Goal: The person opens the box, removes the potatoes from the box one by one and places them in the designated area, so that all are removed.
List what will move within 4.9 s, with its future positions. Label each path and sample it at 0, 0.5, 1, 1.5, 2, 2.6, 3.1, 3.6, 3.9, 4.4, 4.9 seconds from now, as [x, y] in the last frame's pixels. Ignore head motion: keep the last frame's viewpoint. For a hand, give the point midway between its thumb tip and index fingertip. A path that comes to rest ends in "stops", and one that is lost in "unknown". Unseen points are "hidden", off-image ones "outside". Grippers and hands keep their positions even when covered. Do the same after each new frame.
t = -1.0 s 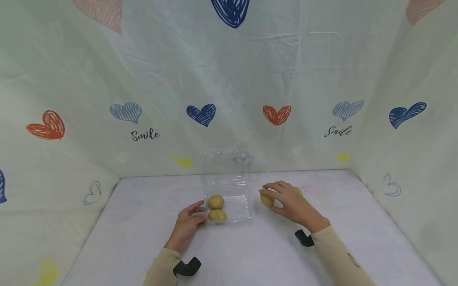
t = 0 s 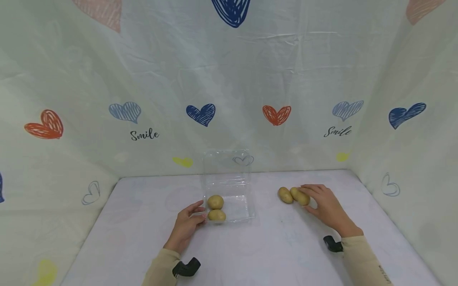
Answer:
right hand: [301, 200] [309, 199] [308, 198] [307, 196] [307, 196] [306, 196] [289, 200] [261, 205] [245, 206] [225, 205] [217, 205]

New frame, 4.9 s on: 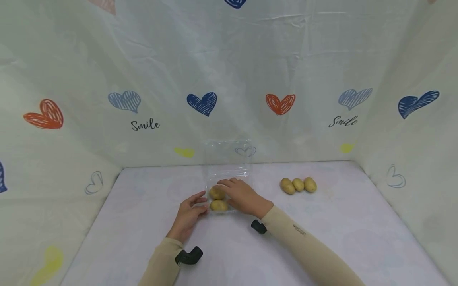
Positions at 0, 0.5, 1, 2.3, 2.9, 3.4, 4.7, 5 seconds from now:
round yellow potato with a dark spot: [218, 192] [217, 193] [223, 193] [237, 199] [238, 199] [243, 193] [291, 200] [294, 203]
right hand: [219, 195] [214, 195] [219, 192] [234, 202] [234, 200] [240, 195] [289, 202] [292, 205]

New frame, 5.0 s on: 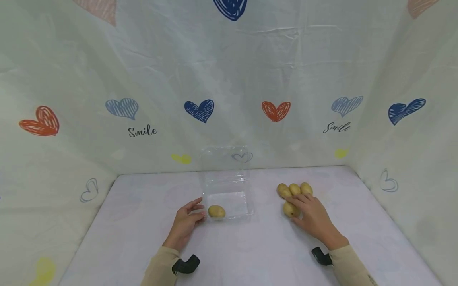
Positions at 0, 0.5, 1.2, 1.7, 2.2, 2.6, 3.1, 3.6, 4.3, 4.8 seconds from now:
right hand: [289, 211] [290, 211] [288, 207] [288, 204] [285, 201] [256, 199] [227, 202] [220, 209] [215, 214] [212, 216]

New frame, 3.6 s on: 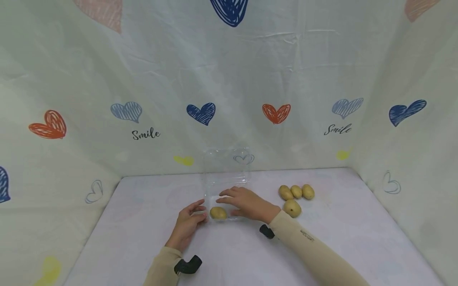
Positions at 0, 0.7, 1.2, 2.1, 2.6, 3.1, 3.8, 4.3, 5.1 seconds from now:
oblong yellow potato: [218, 213] [218, 213] [218, 214] [219, 213] [221, 212] [231, 203] [258, 196] [280, 199] [302, 203]
right hand: [221, 210] [217, 216] [214, 217] [214, 216] [215, 215] [228, 205] [255, 198] [278, 200] [302, 205]

